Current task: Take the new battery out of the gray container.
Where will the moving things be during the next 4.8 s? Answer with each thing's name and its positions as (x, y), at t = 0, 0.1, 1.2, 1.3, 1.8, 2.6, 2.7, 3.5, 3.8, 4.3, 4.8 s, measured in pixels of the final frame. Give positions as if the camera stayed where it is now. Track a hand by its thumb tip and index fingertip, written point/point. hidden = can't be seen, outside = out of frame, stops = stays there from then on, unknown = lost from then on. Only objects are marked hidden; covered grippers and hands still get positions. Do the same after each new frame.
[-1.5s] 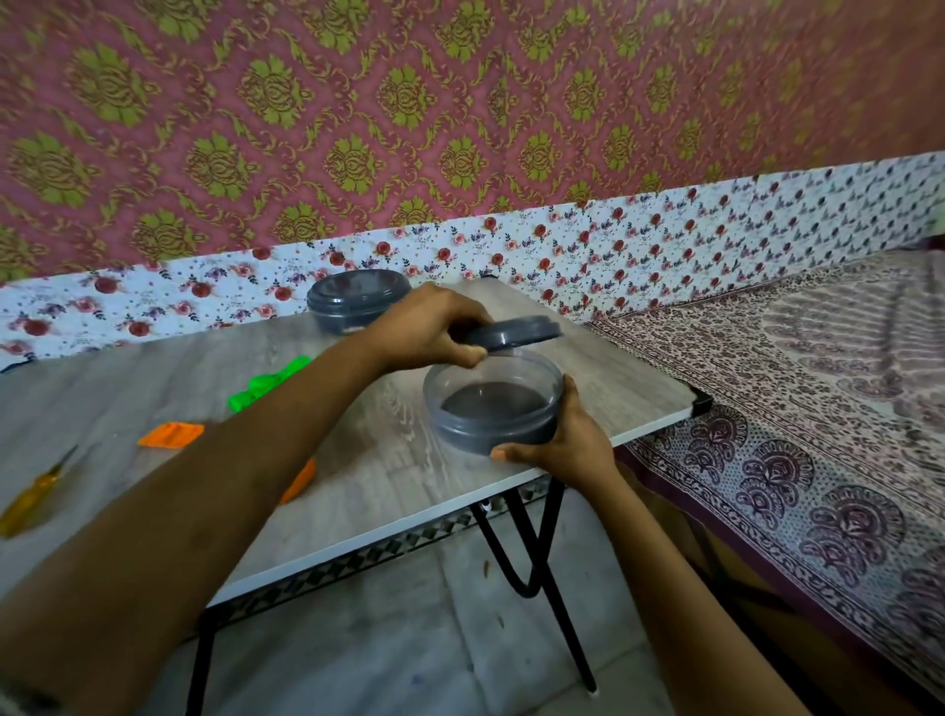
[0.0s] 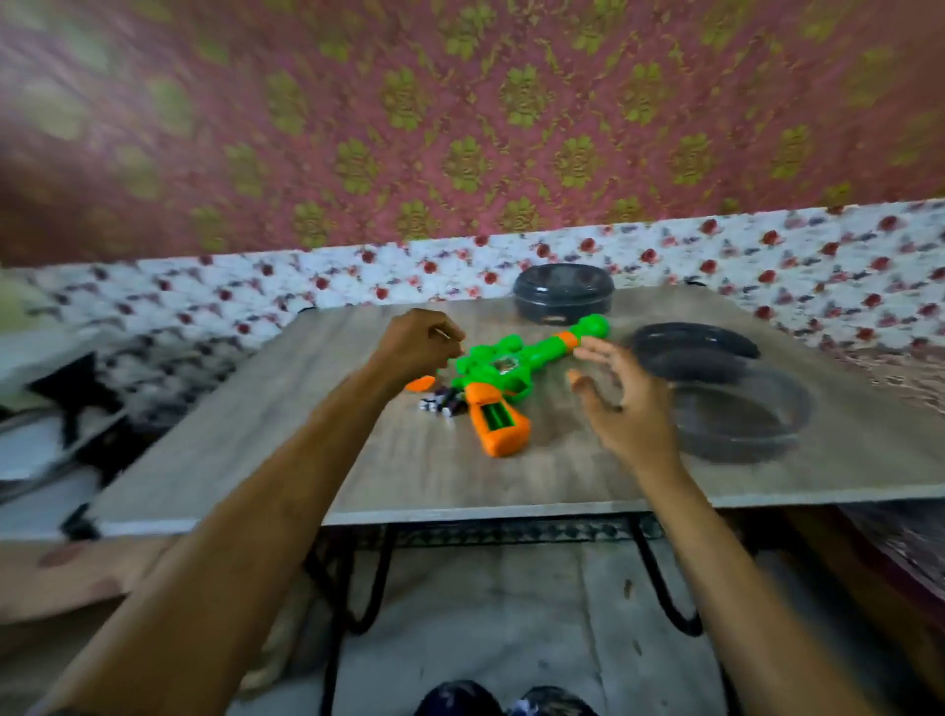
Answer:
small gray container: (731, 409) (731, 409) (731, 409) (731, 409) (731, 409) (731, 409) (731, 409) (715, 404) (713, 403) (710, 402) (712, 426)
small gray lid: (694, 347) (694, 347) (694, 347) (694, 347) (694, 347) (694, 347) (694, 347) (701, 342) (700, 341) (673, 259) (683, 365)
bunch of blue batteries: (440, 402) (440, 402) (404, 400) (403, 398) (434, 388) (747, 386) (750, 396) (724, 385) (724, 385) (724, 385) hidden
left hand: (454, 350)/(460, 345) (400, 367)/(408, 362) (409, 410)/(412, 395) (409, 404)/(411, 393) (409, 414)/(399, 402) (699, 390)/(690, 382) (709, 397)/(695, 383) (653, 356)/(666, 350) (650, 351)/(660, 356) (644, 236)/(649, 239) (631, 341)/(638, 341)
right hand: (568, 372)/(574, 345) (497, 395)/(498, 368) (444, 382)/(443, 381) (440, 382)/(438, 382) (439, 385)/(440, 379) (733, 384)/(732, 384) (729, 394)/(734, 395) (771, 380)/(765, 380) (783, 376)/(778, 363) (783, 379)/(785, 362) (786, 367)/(765, 376)

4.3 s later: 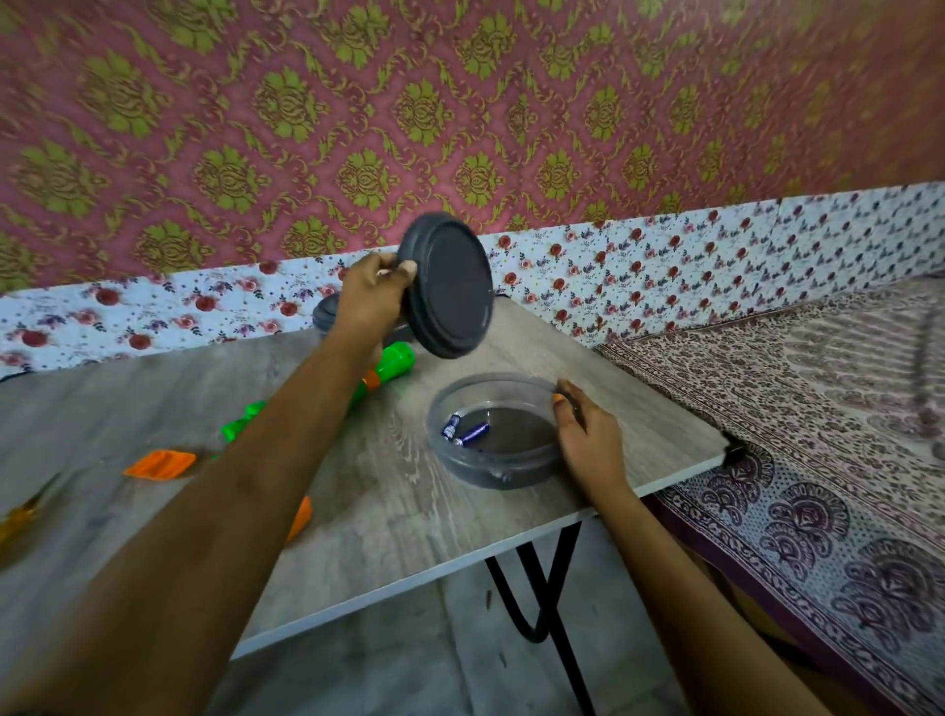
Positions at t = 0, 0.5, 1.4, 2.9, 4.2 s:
small gray container: (499, 431) (501, 458) (502, 457) (489, 357) (469, 311)
small gray lid: (447, 285) (475, 393) (502, 403) (490, 324) (469, 289)
large gray container: (323, 323) (323, 323) (323, 323) (323, 323) (360, 330)
large gray lid: (326, 307) (326, 307) (326, 307) (326, 307) (358, 300)
left hand: (410, 265)/(416, 267) (420, 376)/(424, 377) (457, 403)/(447, 408) (466, 343)/(470, 323) (338, 307)/(326, 321)
right hand: (558, 395)/(560, 376) (556, 386)/(546, 394) (554, 400)/(556, 390) (514, 346)/(511, 320) (380, 300)/(404, 311)

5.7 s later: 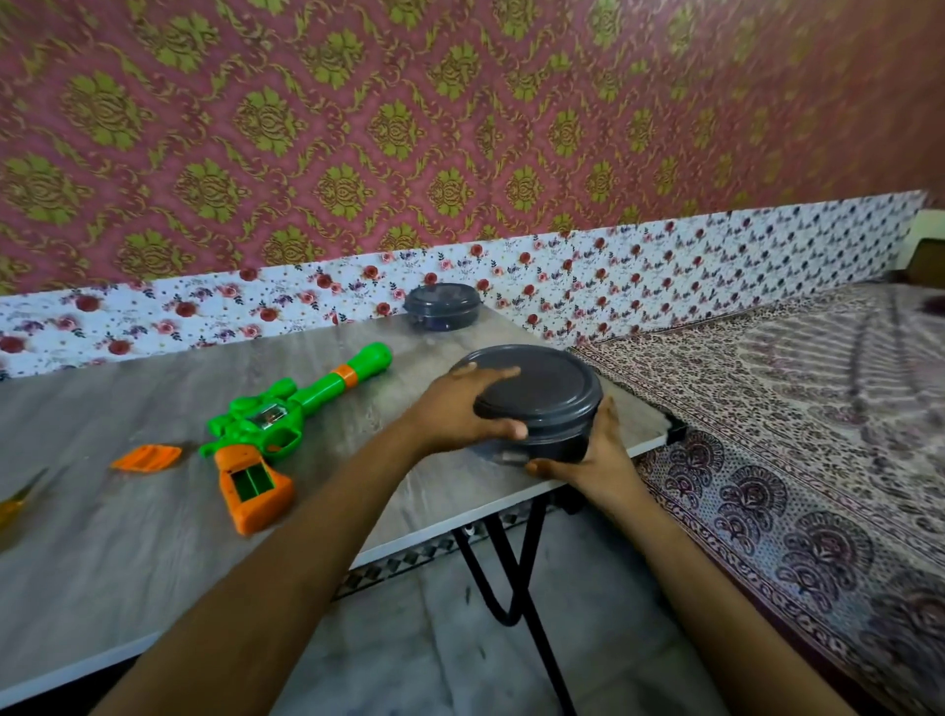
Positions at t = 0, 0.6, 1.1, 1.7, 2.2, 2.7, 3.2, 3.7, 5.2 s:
large gray container: (534, 435) (540, 436) (518, 408) (514, 411) (522, 409) stops
large gray lid: (529, 382) (531, 382) (518, 321) (434, 336) (456, 354) stops
black and copper battery: hidden hidden hidden hidden hidden hidden (506, 422) (505, 415) (335, 378)
black and copper battery: hidden hidden (558, 395) (558, 395) (558, 395) (548, 395) (538, 394) (541, 385) (381, 394)
left hand: (525, 426)/(514, 362) (522, 436)/(529, 399) (495, 341)/(502, 312) (414, 342)/(393, 331) (436, 348)/(437, 342) (505, 429)/(515, 429) (491, 412)/(489, 413) (503, 412)/(494, 404) (327, 359)/(319, 341)
right hand: (515, 463)/(593, 388) (518, 455)/(603, 383) (512, 457)/(600, 385) (563, 383)/(588, 365) (577, 364)/(579, 352) (566, 391)/(565, 380) (556, 397)/(557, 386) (545, 378)/(542, 365) (355, 372)/(358, 377)

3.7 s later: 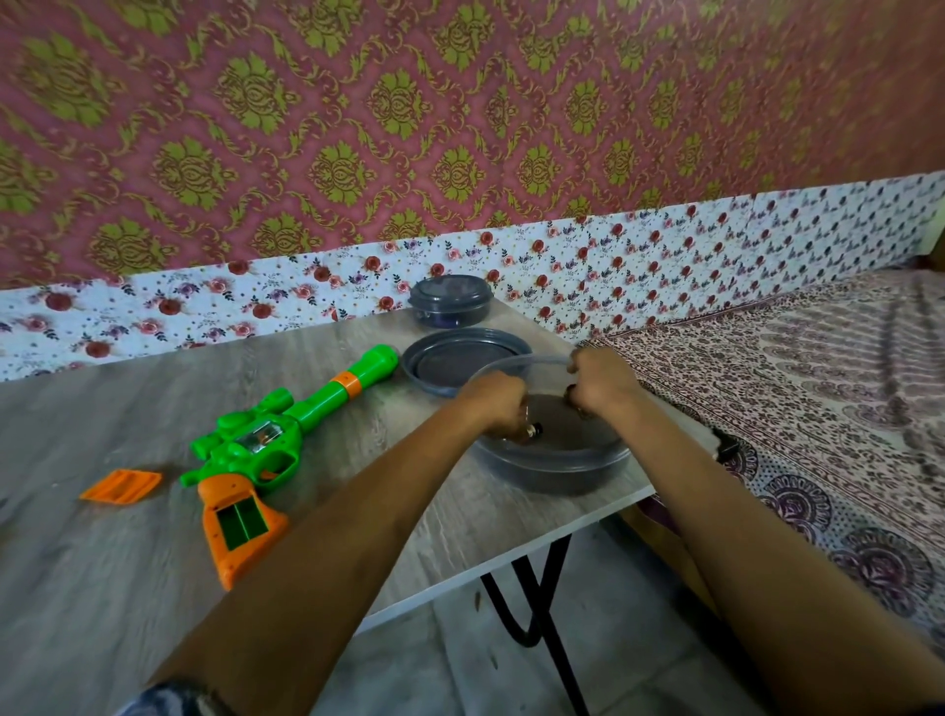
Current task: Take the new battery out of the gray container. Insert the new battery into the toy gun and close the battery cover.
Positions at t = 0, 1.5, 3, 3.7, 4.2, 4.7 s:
black and copper battery: (532, 431) (337, 400) (262, 448) (252, 442) (190, 475) (197, 460)
black and copper battery: (570, 394) (392, 417) (299, 446) (292, 469) (246, 475) (258, 465)
green and orange toy gun: (261, 437) (261, 437) (236, 436) (200, 396) (203, 389) (215, 389)
left hand: (529, 428)/(518, 418) (327, 376)/(316, 356) (228, 466)/(198, 442) (179, 435)/(191, 434) (173, 429)/(218, 429) (184, 431)/(221, 431)
right hand: (575, 388)/(571, 371) (361, 390)/(364, 398) (262, 449)/(259, 439) (250, 440)/(243, 431) (184, 480)/(190, 462) (183, 463)/(213, 443)

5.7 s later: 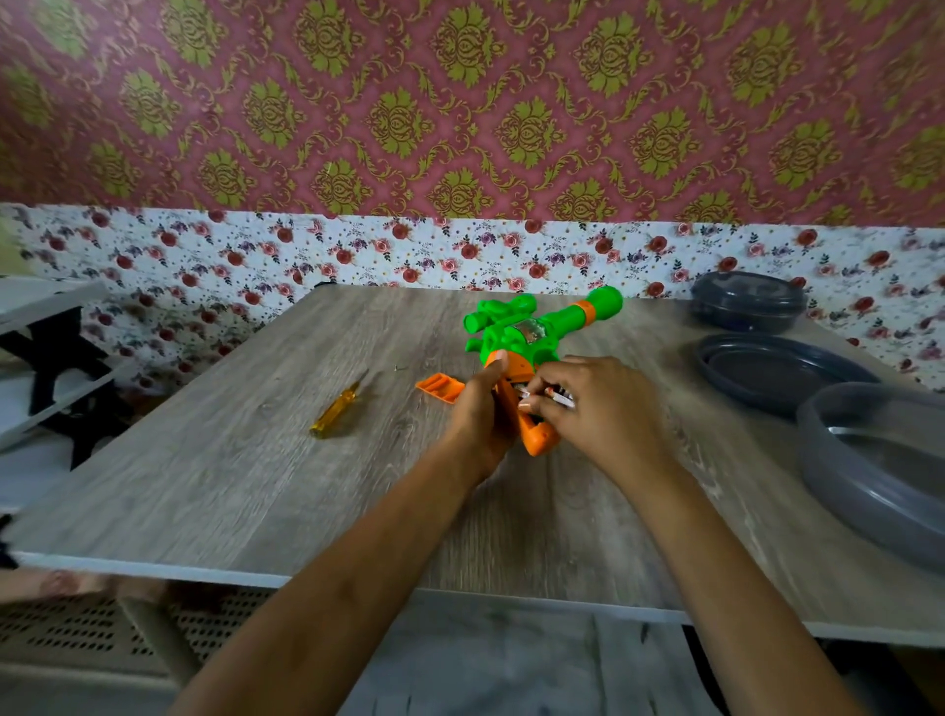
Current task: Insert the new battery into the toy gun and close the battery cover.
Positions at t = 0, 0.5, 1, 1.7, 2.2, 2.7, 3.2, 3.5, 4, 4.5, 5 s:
black and copper battery: (560, 397) (568, 385) (569, 378) (560, 376) (615, 394) (605, 378) (535, 392) (536, 393) (528, 395) (522, 408) (527, 412)
black and copper battery: hidden hidden hidden hidden (627, 420) (633, 414) (587, 409) (589, 411) (593, 405) (602, 419) (610, 431)
right hand: (514, 390)/(524, 381) (507, 401)/(527, 389) (522, 392)/(525, 387) (521, 383)/(532, 382) (613, 379)/(588, 365) (610, 361)/(614, 346) (539, 391)/(549, 384) (538, 393)/(538, 373) (539, 393)/(534, 391) (517, 416)/(554, 392) (615, 406)/(583, 397)

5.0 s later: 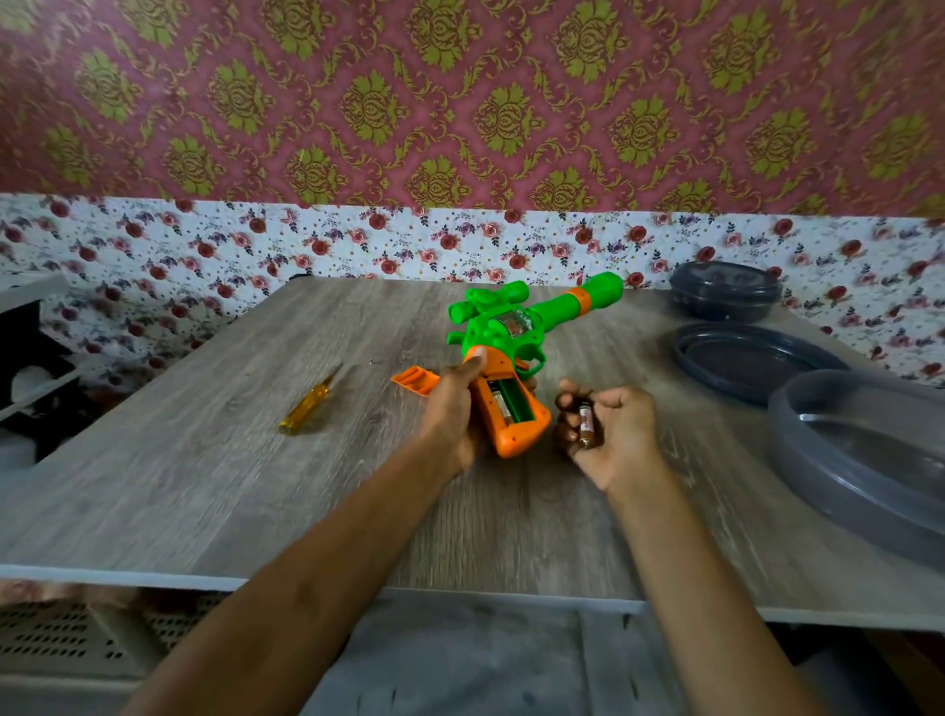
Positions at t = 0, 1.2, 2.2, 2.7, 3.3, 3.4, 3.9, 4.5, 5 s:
black and copper battery: (503, 404) (501, 400) (508, 415) (508, 409) (507, 402) (507, 402) (510, 396) (515, 395) (516, 391)
black and copper battery: (586, 422) (572, 394) (522, 393) (504, 396) (516, 399) (519, 396) (520, 393) (524, 391) (527, 387)
green and orange toy gun: (511, 325) (507, 328) (529, 338) (510, 339) (514, 316) (508, 310) (524, 301) (532, 299) (541, 299)
orange battery cover: (415, 381) (415, 381) (415, 381) (415, 381) (415, 381) (415, 381) (415, 381) (433, 382) (443, 354)
left hand: (489, 354)/(515, 364) (487, 353)/(502, 361) (502, 359)/(506, 373) (484, 359)/(503, 378) (488, 349)/(505, 359) (485, 348)/(499, 353) (489, 348)/(500, 352) (442, 391)/(438, 366) (419, 328)/(430, 331)
right hand: (591, 397)/(559, 389) (565, 395)/(554, 365) (521, 380)/(523, 375) (495, 402)/(499, 394) (528, 372)/(533, 370) (507, 384)/(499, 390) (504, 409)/(497, 409) (509, 401)/(504, 394) (509, 396)/(508, 400)

